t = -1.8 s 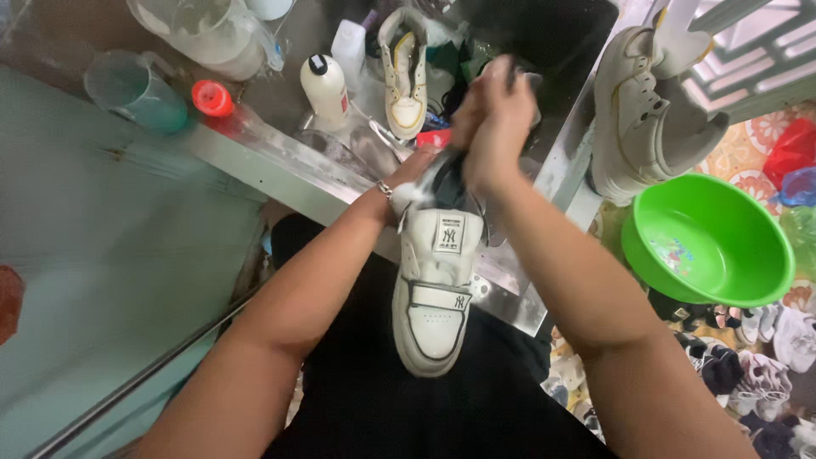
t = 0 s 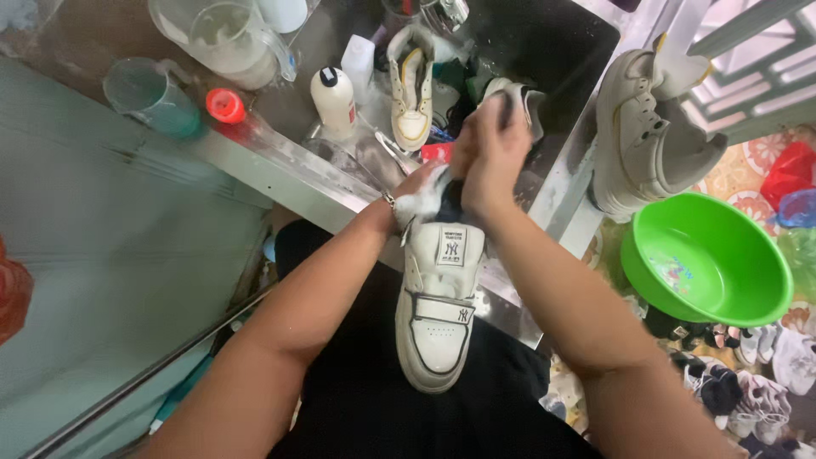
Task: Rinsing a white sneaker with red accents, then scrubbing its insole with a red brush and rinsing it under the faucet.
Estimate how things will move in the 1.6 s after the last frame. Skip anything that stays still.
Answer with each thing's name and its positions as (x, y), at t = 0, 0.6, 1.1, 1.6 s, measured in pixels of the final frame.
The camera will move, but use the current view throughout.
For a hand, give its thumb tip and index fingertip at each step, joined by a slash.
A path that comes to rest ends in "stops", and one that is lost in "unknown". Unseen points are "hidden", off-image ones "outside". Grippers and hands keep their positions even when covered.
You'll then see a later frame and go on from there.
dark long-handled scrub brush: (460, 180) (459, 182) (503, 147) (465, 178)
left hand: (473, 208)/(477, 174) (467, 205)/(483, 163) (474, 188)/(484, 158) (470, 160)/(484, 149)
right hand: (518, 83)/(511, 111) (524, 82)/(511, 110) (568, 51)/(545, 82) (512, 78)/(502, 103)

